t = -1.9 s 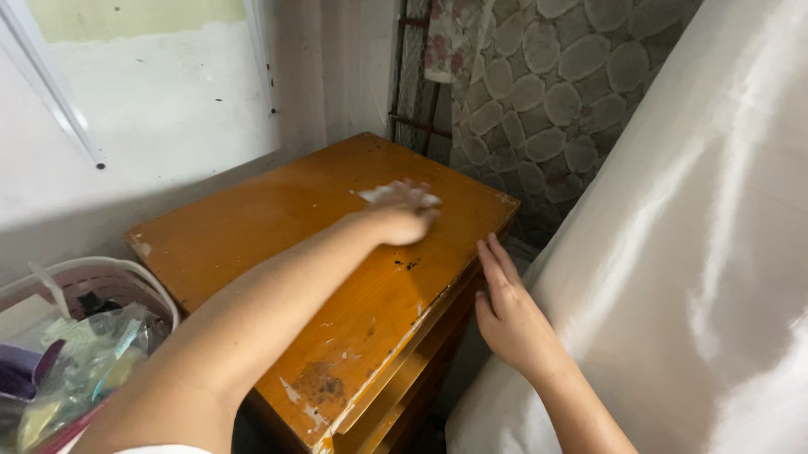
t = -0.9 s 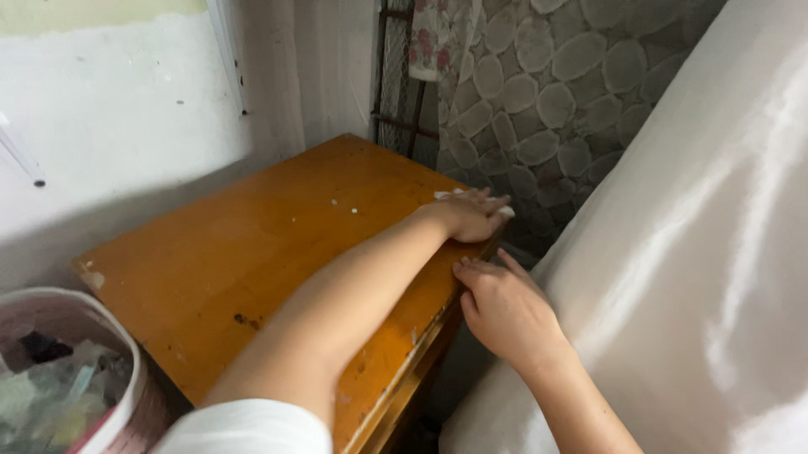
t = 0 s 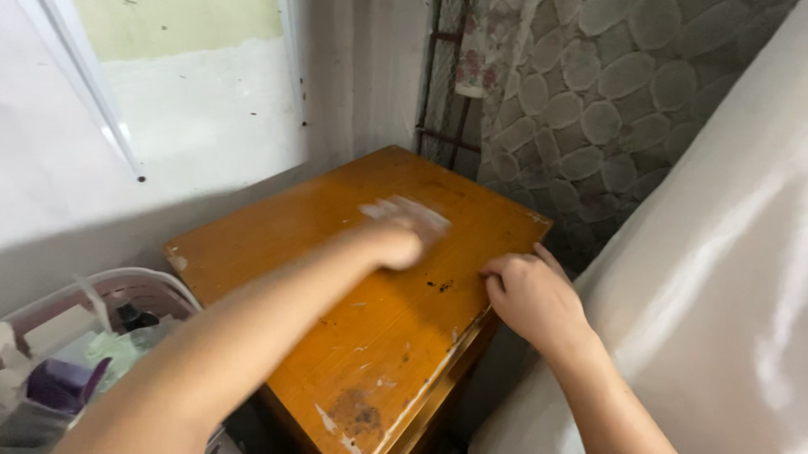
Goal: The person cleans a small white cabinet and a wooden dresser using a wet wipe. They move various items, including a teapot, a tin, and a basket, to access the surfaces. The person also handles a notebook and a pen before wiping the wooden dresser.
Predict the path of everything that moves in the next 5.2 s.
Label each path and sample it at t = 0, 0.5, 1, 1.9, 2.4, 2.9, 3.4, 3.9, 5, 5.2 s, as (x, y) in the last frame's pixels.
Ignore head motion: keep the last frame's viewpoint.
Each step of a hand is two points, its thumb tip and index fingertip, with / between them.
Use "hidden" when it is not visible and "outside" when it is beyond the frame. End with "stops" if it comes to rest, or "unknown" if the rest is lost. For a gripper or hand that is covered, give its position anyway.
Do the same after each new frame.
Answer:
white wet wipe: (407, 212) (381, 200) (387, 185) (403, 152) (373, 197) (410, 183) (275, 212) (296, 333) (410, 325) (323, 283)
left hand: (431, 236)/(442, 229) (402, 218)/(410, 211) (409, 198)/(412, 186) (418, 152)/(411, 143) (381, 210)/(392, 203) (426, 194)/(435, 186) (271, 225)/(273, 201) (319, 383)/(320, 319) (433, 377)/(447, 332) (337, 323)/(359, 297)
right hand: (491, 280)/(485, 275) (453, 262)/(448, 237) (440, 249)/(446, 220) (444, 251)/(447, 218) (441, 254)/(446, 222) (441, 255)/(447, 227) (440, 248)/(448, 218) (358, 312)/(352, 254) (457, 314)/(445, 274) (484, 317)/(485, 275)

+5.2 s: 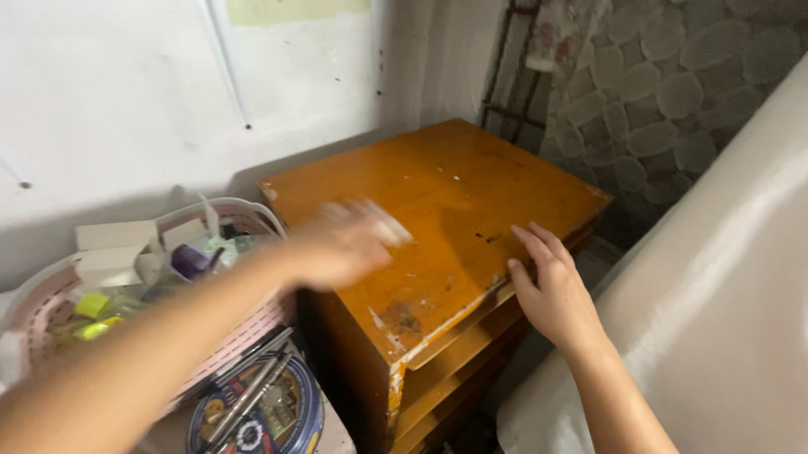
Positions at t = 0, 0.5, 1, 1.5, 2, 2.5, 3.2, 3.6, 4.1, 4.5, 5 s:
white wet wipe: (374, 222) (469, 227) (519, 208) (546, 189) (519, 146) (570, 215) (478, 253) (371, 294) (421, 318) (364, 243) (340, 220)
left hand: (384, 255)/(402, 238) (462, 255)/(480, 244) (516, 226)/(545, 224) (554, 200)/(568, 201) (542, 163)/(546, 151) (536, 258)/(591, 238) (499, 293)/(512, 279) (356, 334)/(388, 302) (431, 369)/(439, 323) (368, 280)/(392, 255) (355, 246)/(363, 217)
right hand: (512, 262)/(517, 226) (506, 265)/(551, 200) (511, 263)/(561, 202) (515, 264)/(556, 216) (518, 257)/(557, 218) (520, 255)/(537, 246) (495, 243)/(503, 215) (468, 258)/(469, 229) (454, 268)/(451, 235) (397, 293)/(401, 237) (410, 284)/(400, 230)

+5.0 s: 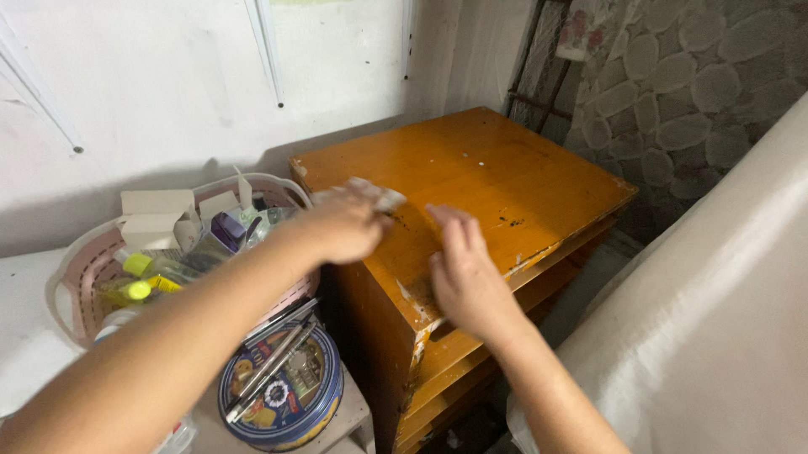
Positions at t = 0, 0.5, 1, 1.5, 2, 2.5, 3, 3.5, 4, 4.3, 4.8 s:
white wet wipe: (371, 197) (361, 182) (330, 156) (437, 266) (450, 243) (477, 272) (527, 232) (520, 234) (600, 190) (617, 176) (523, 238)
left hand: (385, 222)/(393, 196) (387, 207)/(384, 178) (363, 176)/(336, 149) (434, 306)/(451, 267) (477, 278)/(492, 257) (467, 240)/(481, 222) (480, 225)/(497, 212) (507, 213)/(521, 207) (545, 218)/(553, 204) (548, 218)/(557, 202) (512, 178)/(526, 171)
right hand: (439, 258)/(432, 205) (445, 238)/(442, 194) (458, 235)/(452, 200) (470, 223)/(479, 197) (481, 250)/(482, 210) (427, 329)/(451, 284) (513, 255)/(555, 240) (503, 254)/(535, 245) (586, 197)/(615, 206) (608, 182)/(635, 187) (482, 275)/(495, 238)

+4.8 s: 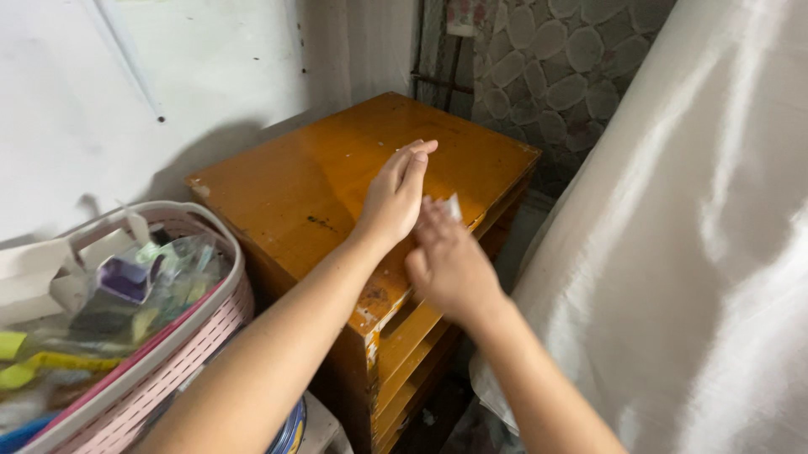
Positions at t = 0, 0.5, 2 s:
white wet wipe: (448, 209) (382, 289) (245, 158)
left hand: (423, 154)/(436, 145) (414, 302)/(440, 286) (258, 190)/(259, 154)
right hand: (417, 253)/(423, 215) (455, 246)/(463, 216) (314, 194)/(298, 162)

